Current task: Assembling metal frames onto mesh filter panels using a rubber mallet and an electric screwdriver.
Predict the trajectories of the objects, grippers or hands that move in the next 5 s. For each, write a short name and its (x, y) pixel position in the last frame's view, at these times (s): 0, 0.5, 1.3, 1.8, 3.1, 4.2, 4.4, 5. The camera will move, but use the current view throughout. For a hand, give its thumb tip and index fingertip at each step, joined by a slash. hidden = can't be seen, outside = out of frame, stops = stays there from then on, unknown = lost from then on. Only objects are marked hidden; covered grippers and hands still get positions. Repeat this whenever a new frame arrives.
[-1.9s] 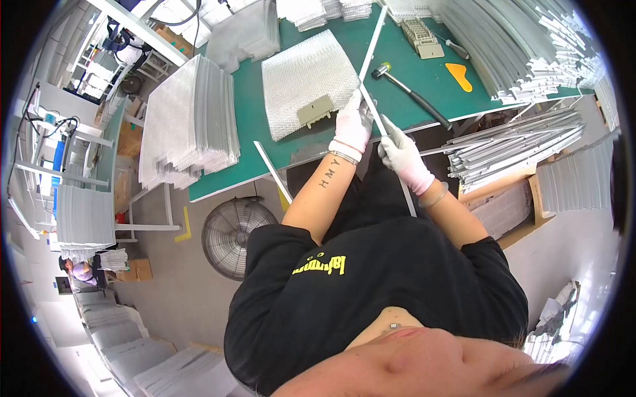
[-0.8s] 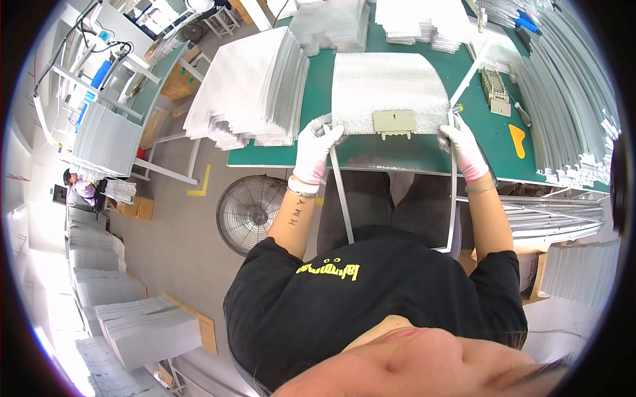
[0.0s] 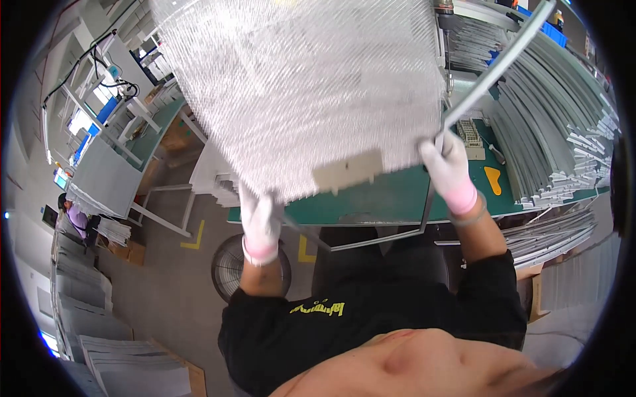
folding aluminium frame strip: (430, 194) (427, 175) (428, 175) (429, 170) (442, 168) (433, 155) (429, 157) (427, 155)
layered mesh filter panel with latch: (318, 84) (367, 57) (369, 70) (365, 91) (371, 146) (371, 134) (372, 132) (370, 145)
left hand: (265, 183)/(256, 155) (306, 130)/(297, 113) (319, 147)/(310, 133) (311, 159)/(310, 139) (324, 182)/(320, 178) (294, 130)/(291, 120) (298, 132)/(293, 124) (310, 147)/(305, 133)
right hand: (417, 142)/(424, 150) (429, 119)/(433, 99) (434, 146)/(432, 127) (443, 130)/(438, 120) (423, 178)/(421, 167) (437, 110)/(435, 96) (436, 108)/(439, 107) (440, 122)/(435, 108)

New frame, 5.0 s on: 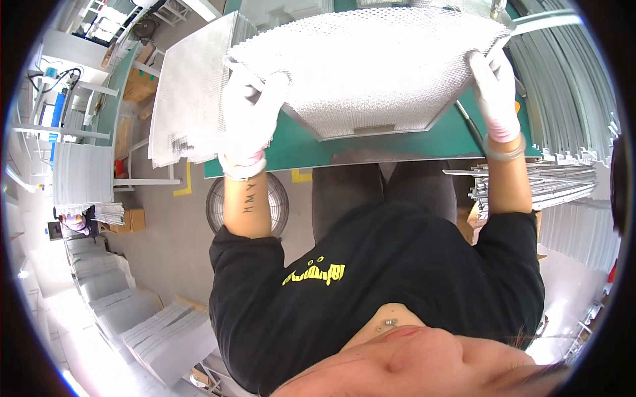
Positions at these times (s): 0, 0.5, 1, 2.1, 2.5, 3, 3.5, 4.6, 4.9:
folding aluminium frame strip: (458, 97) (471, 151) (468, 173) (491, 73) (498, 79) (471, 95) (410, 83) (338, 73) (337, 42)
layered mesh filter panel with latch: (373, 74) (394, 196) (395, 215) (384, 99) (385, 103) (374, 85) (362, 114) (341, 101) (350, 82)
left hand: (282, 83)/(271, 64) (325, 197)/(351, 173) (318, 138)/(333, 132) (300, 117)/(296, 106) (305, 121)/(299, 120) (295, 79)/(292, 73) (315, 113)/(316, 103) (310, 97)/(233, 82) (303, 60)/(240, 48)
right hand: (474, 50)/(465, 27) (499, 204)/(502, 203) (482, 252)/(497, 233) (516, 89)/(490, 70) (515, 91)/(529, 61) (490, 63)/(470, 25) (436, 103)/(402, 85) (432, 74)/(376, 59) (430, 53)/(360, 25)

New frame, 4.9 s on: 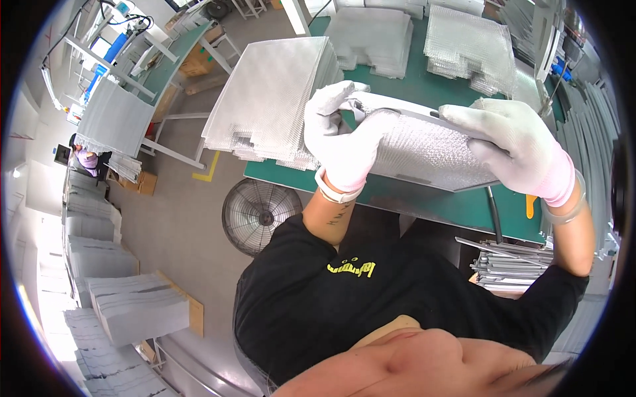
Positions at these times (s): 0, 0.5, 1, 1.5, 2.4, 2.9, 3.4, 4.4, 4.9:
folding aluminium frame strip: (422, 113) (418, 97) (422, 99) (530, 171) (440, 96) (437, 97) (432, 95) (440, 88) (440, 86)
layered mesh filter panel with latch: (422, 147) (419, 137) (420, 139) (463, 147) (424, 116) (421, 117) (421, 118) (431, 109) (431, 107)
rubber mallet with black handle: (493, 206) (493, 206) (493, 206) (488, 189) (497, 185) (543, 193) (564, 179) (502, 186) (502, 186)
electric screwdriver with screw feeder: (549, 45) (549, 45) (549, 45) (549, 45) (549, 45) (549, 45) (549, 45) (577, 87) (591, 118)
left hand: (389, 114)/(347, 85) (373, 98)/(352, 77) (373, 101)/(359, 77) (514, 127)/(531, 116) (491, 135)/(489, 128) (497, 148)/(497, 131) (504, 151)/(498, 135) (505, 148)/(498, 145) (507, 148)/(508, 136)
right hand: (483, 142)/(445, 109) (481, 132)/(442, 96) (498, 129)/(479, 90) (490, 202)/(495, 192) (493, 204)/(510, 186) (528, 204)/(548, 185) (563, 206)/(573, 168) unknown

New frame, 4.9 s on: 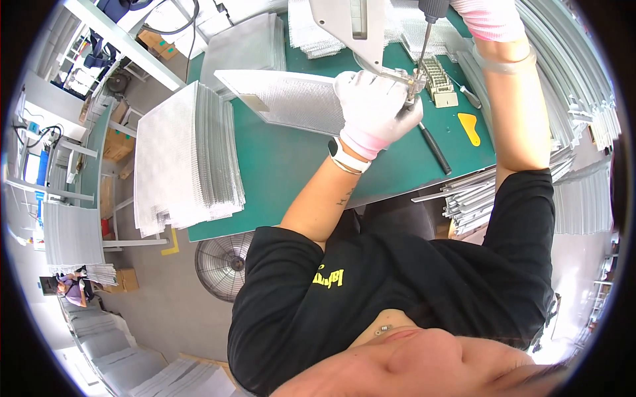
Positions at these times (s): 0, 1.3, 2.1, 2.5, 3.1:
folding aluminium frame strip: (308, 76) (235, 64) (318, 166) (327, 188) (404, 225)
layered mesh filter panel with latch: (308, 102) hidden (318, 166) (327, 188) (409, 237)
electric screwdriver with screw feeder: (397, 15) (379, 77) (427, 63) (409, 93) (369, 160)
left hand: (411, 98)/(405, 87) (359, 120)/(351, 109) (349, 230)/(347, 224) (297, 156)/(272, 134) (389, 229)/(386, 208)

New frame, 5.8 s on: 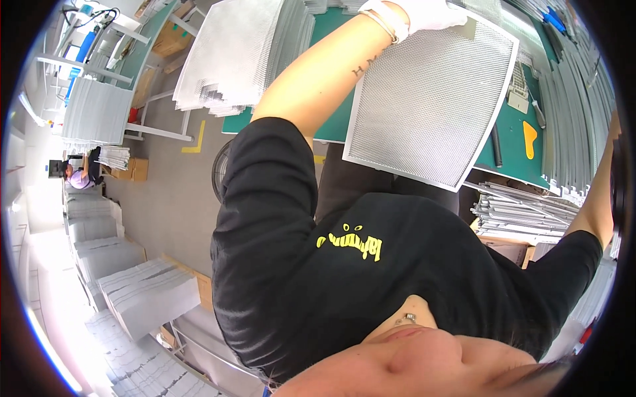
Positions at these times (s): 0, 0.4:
folding aluminium frame strip: (429, 104) (457, 133)
layered mesh filter panel with latch: (429, 104) (458, 150)
left hand: (463, 16)/(444, 8) (513, 119)/(516, 99)

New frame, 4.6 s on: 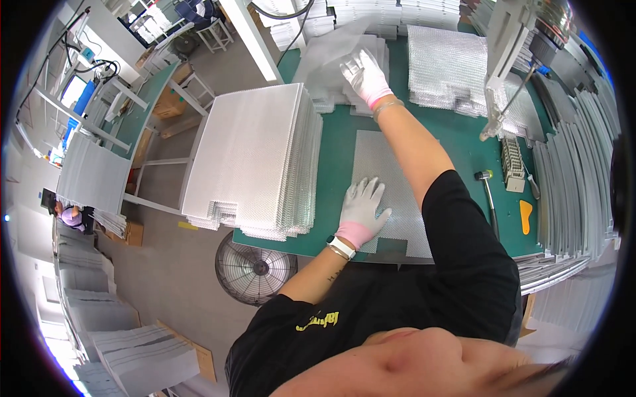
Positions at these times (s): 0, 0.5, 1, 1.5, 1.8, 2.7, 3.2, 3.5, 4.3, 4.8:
fine notched mesh sheet: (336, 58) (352, 64) (346, 64) (354, 64) (397, 124) (392, 187) stops
coarse shiny notched mesh sheet: (447, 63) (447, 63) (447, 63) (447, 63) (447, 63) (447, 63) (447, 63) (447, 63) (460, 65) (474, 54)
left hand: (387, 209)/(380, 183) (389, 208)/(381, 183) (387, 209)/(380, 183) (387, 206)/(378, 181) (341, 201)/(346, 180) (367, 226)/(343, 203) (365, 225)/(353, 196) (364, 225)/(356, 205) (361, 224)/(354, 200) (360, 224)/(353, 198)
right hand: (360, 52)/(359, 46) (380, 58)/(376, 61) (392, 38)/(388, 40) (418, 50)/(409, 23) (473, 171)/(467, 148) (436, 221)/(437, 206) (456, 185)/(458, 171) (462, 89)/(470, 86) (460, 72)/(463, 70) (486, 38)/(489, 32)

